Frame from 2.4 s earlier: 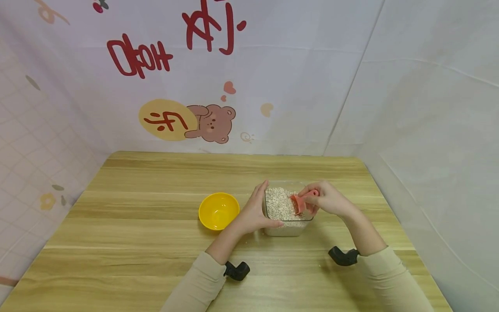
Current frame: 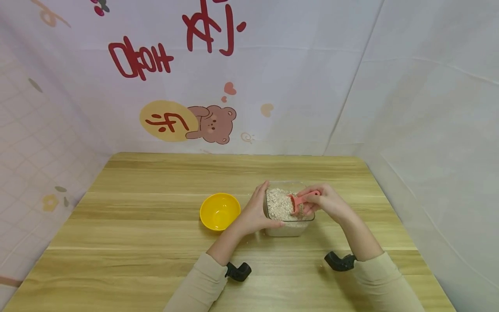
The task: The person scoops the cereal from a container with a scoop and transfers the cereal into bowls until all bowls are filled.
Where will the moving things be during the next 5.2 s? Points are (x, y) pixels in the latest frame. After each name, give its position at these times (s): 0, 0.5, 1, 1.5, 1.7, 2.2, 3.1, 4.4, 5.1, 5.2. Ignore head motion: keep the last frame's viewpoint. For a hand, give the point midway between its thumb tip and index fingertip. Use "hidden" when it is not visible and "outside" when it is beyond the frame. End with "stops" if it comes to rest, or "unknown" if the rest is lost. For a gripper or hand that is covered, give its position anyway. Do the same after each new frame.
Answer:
pink plastic scoop: (295, 203) (296, 201) (296, 200) (298, 199) (298, 199) (300, 197) (301, 196) (290, 193) (273, 195) (271, 195)
right hand: (302, 198) (305, 196) (308, 196) (311, 196) (312, 196) (315, 195) (316, 193) (305, 191) (288, 193) (286, 193)

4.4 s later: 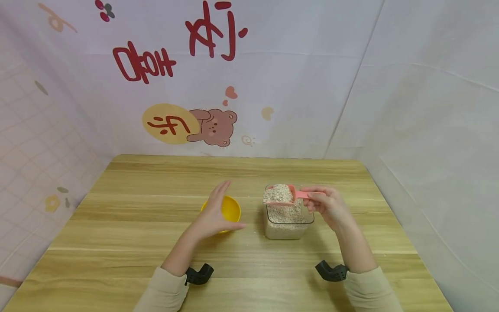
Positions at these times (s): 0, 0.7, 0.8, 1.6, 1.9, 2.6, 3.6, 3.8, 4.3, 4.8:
pink plastic scoop: (289, 195) (273, 197) (271, 197) (253, 201) (250, 201) (245, 202) (238, 200) (239, 200) (237, 200) (241, 204)
left hand: (238, 203) (220, 210) (218, 211) (215, 214) stops
right hand: (305, 194) (287, 195) (286, 195) (267, 197) (263, 197) (257, 197) (247, 195) (246, 194) (247, 194) (253, 200)

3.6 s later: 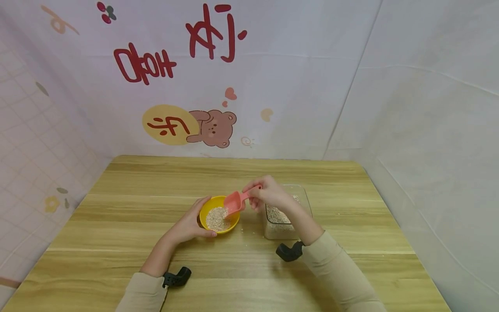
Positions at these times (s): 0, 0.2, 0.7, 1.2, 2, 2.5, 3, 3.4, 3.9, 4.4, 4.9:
pink plastic scoop: (238, 200) (238, 200) (237, 200) (240, 204) (250, 206) (263, 202) (281, 200) (293, 195) (300, 195) (301, 199) (300, 201)
right hand: (246, 195) (246, 194) (246, 194) (252, 200) (265, 202) (276, 201) (294, 198) (305, 195) (311, 194) (310, 197) (308, 199)

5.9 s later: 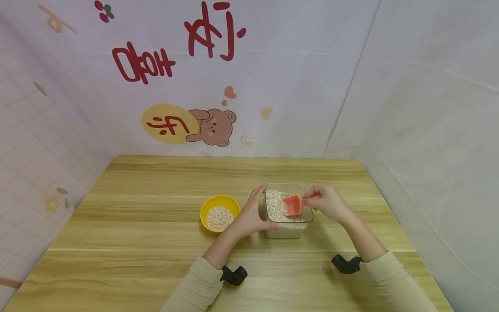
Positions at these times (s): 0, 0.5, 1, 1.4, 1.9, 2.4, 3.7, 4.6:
pink plastic scoop: (297, 204) (297, 203) (297, 203) (297, 203) (299, 202) (299, 202) (298, 196) (278, 194)
right hand: (304, 203) (304, 202) (306, 201) (307, 202) (309, 201) (311, 201) (310, 196) (290, 194)

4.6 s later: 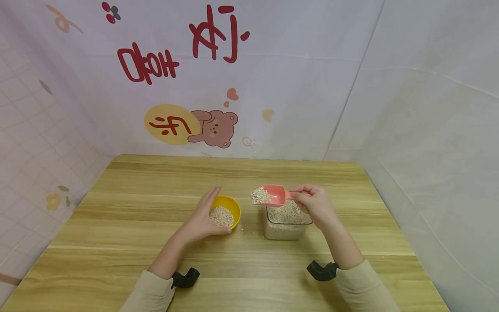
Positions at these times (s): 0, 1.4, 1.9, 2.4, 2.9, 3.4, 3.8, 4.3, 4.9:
pink plastic scoop: (279, 195) (249, 199) (245, 202) (245, 199) (244, 195) (246, 198) (252, 197) (259, 197) (275, 195)
left hand: (226, 208) (214, 215) (213, 215) (213, 215) (213, 216) (213, 215) (213, 215) (214, 214) (222, 208)
right hand: (291, 195) (258, 197) (252, 197) (251, 197) (252, 192) (254, 195) (262, 194) (270, 194) (288, 194)

